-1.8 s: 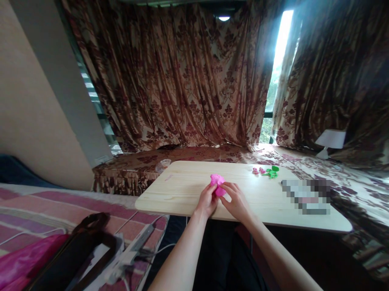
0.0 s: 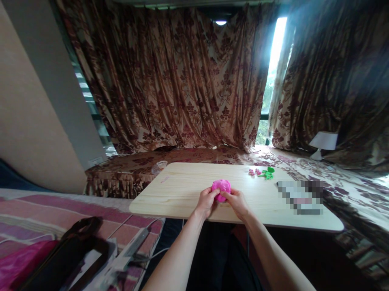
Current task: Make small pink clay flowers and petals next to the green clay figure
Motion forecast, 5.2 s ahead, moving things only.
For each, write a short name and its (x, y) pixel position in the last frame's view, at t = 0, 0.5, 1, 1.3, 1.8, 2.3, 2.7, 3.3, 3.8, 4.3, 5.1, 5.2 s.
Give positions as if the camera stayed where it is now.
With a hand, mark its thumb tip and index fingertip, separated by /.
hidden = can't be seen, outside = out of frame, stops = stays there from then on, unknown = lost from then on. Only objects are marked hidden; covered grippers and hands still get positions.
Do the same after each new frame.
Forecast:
bright pink clay: (221, 189) (220, 188) (221, 190) (219, 189) (220, 190) (218, 187) (220, 185) (214, 185) (216, 186) (213, 185) (215, 188) (215, 187)
left hand: (220, 190)/(221, 188) (215, 183)/(221, 181) (216, 183)/(220, 183) (215, 184)/(216, 181) (215, 184)/(214, 182) (215, 184)/(215, 182) (214, 183)/(218, 184) (216, 187)/(217, 185) (218, 187)/(219, 185) (215, 186)/(216, 185) (219, 189)/(219, 187) (220, 190)/(219, 188)
right hand: (222, 191)/(221, 192) (222, 186)/(218, 187) (222, 187)/(219, 188) (220, 189)/(220, 191) (225, 186)/(223, 185) (223, 188)/(223, 193) (225, 188)/(223, 180) (222, 189)/(219, 190) (221, 191)/(219, 193) stops

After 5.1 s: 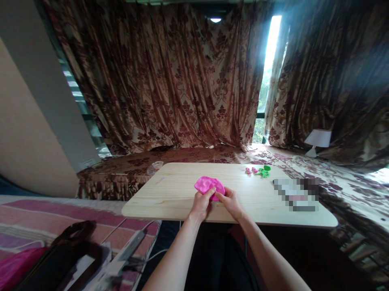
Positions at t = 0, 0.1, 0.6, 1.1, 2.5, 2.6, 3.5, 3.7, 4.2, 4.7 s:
left hand: (215, 189)/(214, 187) (215, 189)/(215, 188) (216, 190)/(216, 187) (212, 188)/(213, 187) (207, 185)/(210, 183) (207, 186)/(209, 184) (202, 184)/(203, 182) stops

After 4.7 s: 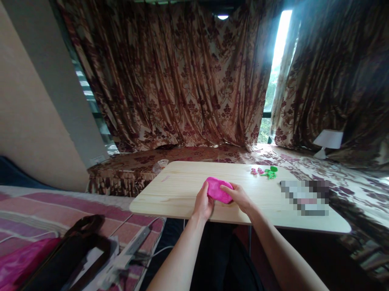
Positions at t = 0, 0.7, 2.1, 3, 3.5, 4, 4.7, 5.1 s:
bright pink clay: (219, 190) (214, 191) (216, 186) (217, 186) (212, 185) (212, 185) (213, 184) (215, 186)
left hand: (209, 183)/(211, 181) (209, 183)/(213, 180) (222, 188)/(220, 186) (222, 192)/(219, 189) (220, 187)/(217, 186) unknown
right hand: (221, 187)/(220, 189) (218, 194)/(220, 197) (223, 192)/(223, 196) (224, 186)/(222, 191) (226, 186)/(225, 193) (224, 186)/(225, 195) (221, 193)/(223, 200) (225, 189)/(224, 194)

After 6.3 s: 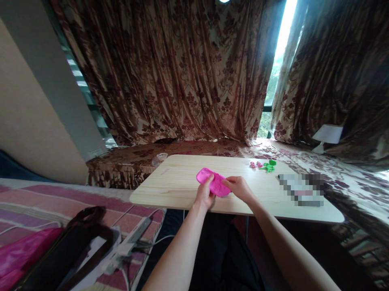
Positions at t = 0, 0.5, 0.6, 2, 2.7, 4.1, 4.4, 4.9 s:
right hand: (223, 181)/(223, 187) (219, 180)/(219, 178) (219, 180)/(218, 180) (222, 182)/(216, 175) (219, 182)/(214, 174) (226, 172)/(225, 176) (224, 172)/(223, 176) (222, 173)/(223, 179)

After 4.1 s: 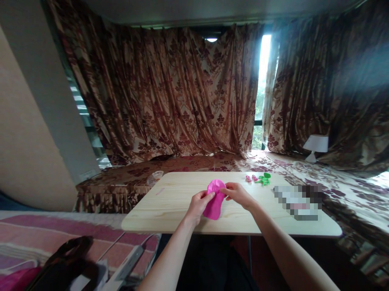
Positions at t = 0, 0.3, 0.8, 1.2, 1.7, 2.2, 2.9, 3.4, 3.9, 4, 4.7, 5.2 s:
bright pink clay: (215, 199) (214, 200) (214, 201) (213, 205) (214, 206) (214, 205) (213, 206) (213, 206) (216, 212) (217, 212) (217, 209) (216, 207)
left hand: (214, 193)/(215, 192) (215, 192)/(215, 191) (215, 194)/(215, 194) (215, 195)/(215, 194) (214, 192)/(216, 192) (214, 193)/(215, 191) (214, 192)/(214, 191) (214, 192)/(214, 192) (219, 198)/(220, 200) (220, 199)/(221, 200) (220, 203)/(220, 203) (219, 202)/(220, 201)
right hand: (220, 189)/(220, 193) (218, 190)/(218, 194) (217, 191)/(218, 197) (216, 189)/(213, 192) (216, 187)/(212, 188) (214, 185)/(211, 187) (216, 187)/(216, 191) (219, 185)/(218, 191) (214, 191)/(212, 191) (214, 190)/(213, 191) (216, 188)/(213, 188) (217, 183)/(215, 187)

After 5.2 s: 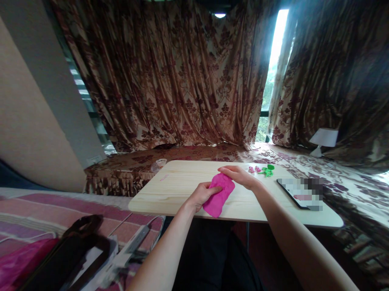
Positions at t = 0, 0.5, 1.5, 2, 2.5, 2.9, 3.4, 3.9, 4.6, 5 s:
bright pink clay: (219, 194) (218, 195) (214, 192) (212, 188) (214, 189) (212, 189) (214, 191) (217, 193) (219, 186) (219, 185)
left hand: (222, 189)/(223, 188) (221, 184)/(221, 188) (218, 188)/(217, 186) (213, 182)/(213, 183) (216, 178)/(215, 178) (214, 179)/(214, 178) (218, 181)/(216, 179) (218, 179)/(219, 181) (213, 174)/(215, 177) (211, 177)/(212, 176)
right hand: (221, 171)/(218, 176) (219, 171)/(215, 171) (216, 172)/(215, 173) (221, 174)/(220, 181) (219, 180)/(217, 185) (221, 178)/(219, 186) (222, 177)/(220, 179) (218, 170)/(216, 173) (221, 179)/(219, 185) (225, 184)/(223, 187)

